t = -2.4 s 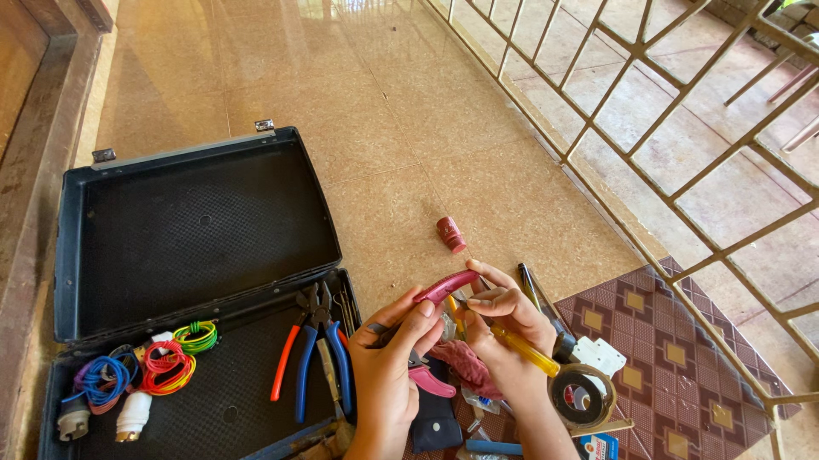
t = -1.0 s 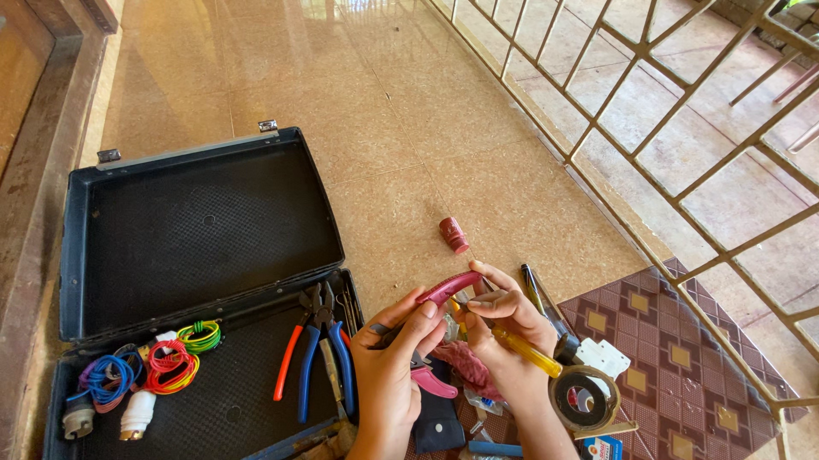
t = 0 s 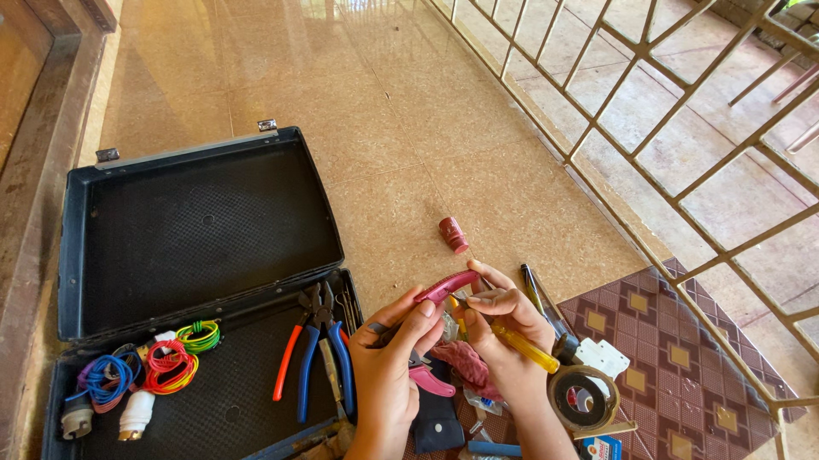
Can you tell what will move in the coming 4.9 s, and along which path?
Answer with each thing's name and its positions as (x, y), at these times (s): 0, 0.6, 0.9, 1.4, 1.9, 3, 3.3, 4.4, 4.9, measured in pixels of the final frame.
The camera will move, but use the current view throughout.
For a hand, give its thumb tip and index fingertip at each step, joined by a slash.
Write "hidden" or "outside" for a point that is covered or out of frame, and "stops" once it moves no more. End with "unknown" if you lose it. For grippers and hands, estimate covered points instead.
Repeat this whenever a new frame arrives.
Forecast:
right hand: (465, 314)/(473, 309) (461, 320)/(468, 315) (457, 318)/(465, 313) (464, 318)/(474, 316) (481, 313)/(485, 305) (470, 312)/(477, 312) stops

